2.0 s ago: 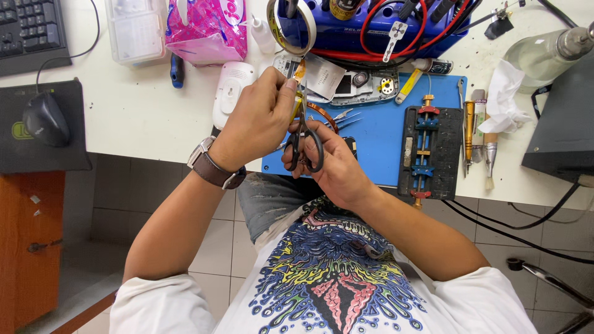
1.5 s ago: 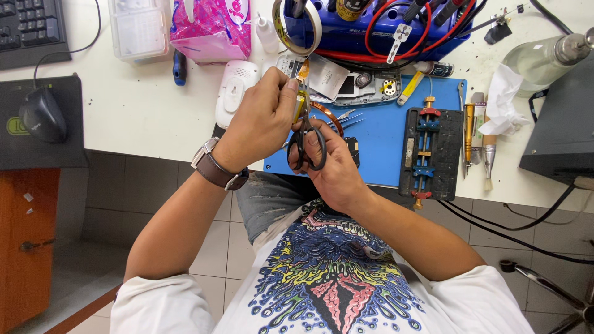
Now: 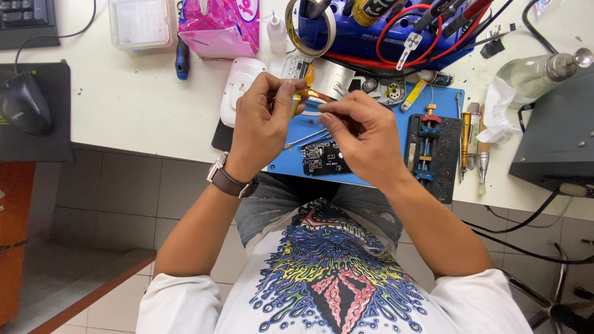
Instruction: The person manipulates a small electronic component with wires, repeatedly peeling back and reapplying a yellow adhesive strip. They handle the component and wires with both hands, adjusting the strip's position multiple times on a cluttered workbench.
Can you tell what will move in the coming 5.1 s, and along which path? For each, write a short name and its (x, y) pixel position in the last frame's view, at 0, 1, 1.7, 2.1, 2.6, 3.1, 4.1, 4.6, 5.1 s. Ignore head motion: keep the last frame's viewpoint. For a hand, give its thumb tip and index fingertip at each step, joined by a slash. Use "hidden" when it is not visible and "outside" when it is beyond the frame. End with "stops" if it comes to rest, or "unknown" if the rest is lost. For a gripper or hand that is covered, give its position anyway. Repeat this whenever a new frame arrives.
small yellow-edged battery with wires: (298, 100) (303, 108) (316, 102) (316, 99) (314, 101) (315, 104) (306, 107) (310, 107) (311, 115)
left hand: (290, 85)/(295, 91) (304, 101)/(313, 89) (307, 103)/(314, 102) (308, 100)/(313, 100) (308, 104)/(312, 105) (314, 111)/(314, 110) (309, 110)/(312, 111) (310, 113)/(313, 98) (313, 118)/(316, 107)
right hand: (321, 114)/(317, 109) (311, 102)/(310, 103) (329, 101)/(329, 103) (331, 98)/(329, 92) (327, 98)/(326, 94) (330, 99)/(328, 102) (319, 101)/(312, 95) (325, 99)/(319, 87) (323, 103)/(313, 99)

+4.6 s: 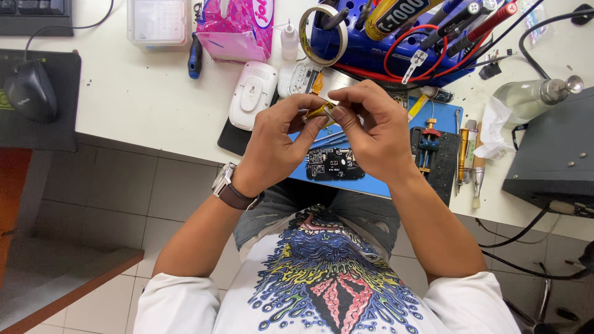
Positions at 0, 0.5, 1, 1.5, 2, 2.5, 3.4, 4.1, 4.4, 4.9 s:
small yellow-edged battery with wires: (321, 112) (322, 119) (324, 126) (323, 118) (319, 115) (315, 117) (320, 127) (327, 125) (326, 126) (321, 123)
left hand: (322, 118)/(325, 103) (324, 122)/(328, 113) (324, 128)/(331, 121) (320, 120)/(324, 111) (319, 120)/(321, 110) (318, 120)/(319, 112) (320, 128)/(325, 119) (326, 122)/(333, 116) (326, 123)/(332, 119) (323, 122)/(328, 116)
right hand: (336, 106)/(332, 93) (335, 109)/(326, 104) (334, 114)/(334, 116) (344, 101)/(338, 99) (332, 115)/(330, 117) (329, 114)/(329, 119) (336, 120)/(333, 120) (341, 121)/(339, 123) (338, 126)/(338, 125) (329, 121)/(331, 122)

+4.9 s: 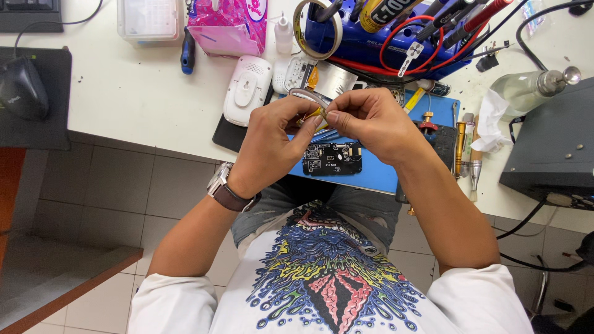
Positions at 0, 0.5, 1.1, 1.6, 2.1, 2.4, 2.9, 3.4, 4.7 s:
small yellow-edged battery with wires: (316, 118) (318, 119) (321, 114) (325, 109) (328, 105) (334, 109) (338, 129) (335, 125) (303, 100)
thin roll of amber tape: (310, 102) (312, 104) (313, 99) hidden hidden hidden hidden (316, 90) (322, 113)
left hand: (319, 116)/(323, 110) (318, 117)/(324, 109) (321, 115)/(328, 105) (325, 108)/(330, 98) (329, 103)/(330, 91) (329, 112)/(335, 98) (335, 103)/(343, 106) (325, 94)/(318, 78) (282, 78)/(296, 82)
right hand: (325, 115)/(327, 117) (325, 121)/(330, 122) (329, 106)/(327, 109) (334, 101)/(330, 102) (342, 104)/(340, 100) (349, 107)/(350, 103) (348, 122)/(350, 125) (348, 118)/(349, 123) (333, 128)/(329, 123)

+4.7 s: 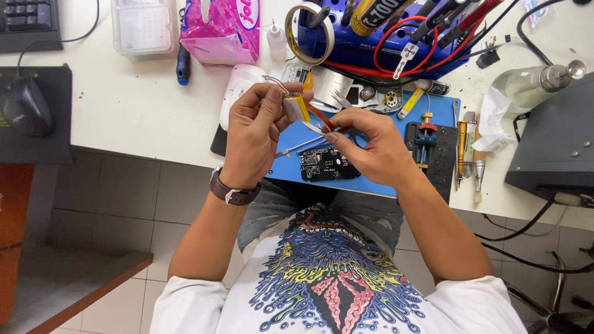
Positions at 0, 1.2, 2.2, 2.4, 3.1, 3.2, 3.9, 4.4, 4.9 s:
small yellow-edged battery with wires: (296, 109) (306, 98) (300, 101) (300, 103) (300, 106) (299, 104) (313, 112) (326, 127) (310, 120)
thin roll of amber tape: (316, 120) (334, 122) (330, 123) (330, 123) (330, 126) (329, 125) hidden hidden (328, 140)
left hand: (274, 88)/(288, 91) (312, 124)/(320, 107) (309, 117)/(312, 111) (310, 118)/(311, 113) (309, 120)/(309, 121) (308, 117)/(307, 118) (317, 125)/(315, 127) (307, 127)/(316, 118) (310, 124)/(317, 112)
right hand: (329, 135)/(324, 129) (363, 116)/(358, 114) (358, 122)/(352, 118) (359, 121)/(352, 119) (358, 122)/(352, 117) (356, 125)/(350, 119) (329, 133)/(318, 128) (337, 124)/(328, 126) (326, 122)/(320, 123)

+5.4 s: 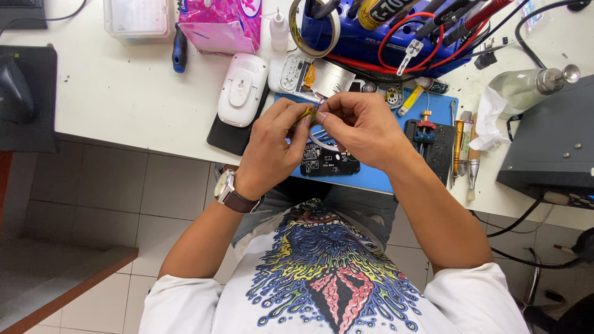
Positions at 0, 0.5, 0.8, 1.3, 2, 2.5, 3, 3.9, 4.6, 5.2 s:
small yellow-edged battery with wires: (307, 112) (308, 113) (307, 116) (313, 121) (318, 115) (311, 120) (306, 121) (304, 128) (307, 121) (314, 117)
thin roll of amber tape: (326, 138) (329, 143) (329, 143) (327, 144) (330, 129) (330, 133) (330, 135) (329, 140) (332, 137) (337, 131)
left hand: (307, 115)/(316, 106) (310, 117)/(319, 108) (310, 118)/(320, 110) (314, 114)/(321, 119) (307, 100)/(316, 107) (300, 98)/(309, 107) (294, 97)/(306, 108) (291, 103)/(304, 113) (285, 101)/(299, 87) (325, 131)/(310, 93)
right hand: (324, 118)/(318, 118) (322, 115)/(316, 115) (322, 115)/(316, 115) (323, 120)/(316, 120) (336, 114)/(322, 112) (332, 118)/(323, 119) (327, 112)/(320, 116) (322, 122)/(318, 123) stops

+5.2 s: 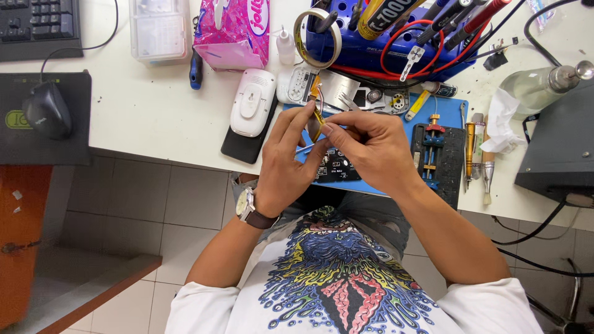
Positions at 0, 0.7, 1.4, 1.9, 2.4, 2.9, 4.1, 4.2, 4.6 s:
small yellow-edged battery with wires: (316, 124) (307, 125) (299, 128) (300, 131) (301, 131) (302, 132) (309, 143) (309, 143) (317, 140)
thin roll of amber tape: (340, 137) hidden hidden (329, 151) (331, 154) (332, 154) (336, 145) (336, 145) hidden
left hand: (328, 138)/(312, 102) (308, 127)/(315, 111) (297, 124)/(312, 122) (299, 127)/(313, 127) (301, 126)/(315, 130) (304, 123)/(319, 124) (310, 139)/(314, 122) (309, 141)/(310, 128) (312, 144)/(322, 129)
right hand: (326, 127)/(321, 125) (325, 131)/(314, 128) (329, 138)/(315, 134) (330, 133)/(320, 136) stops

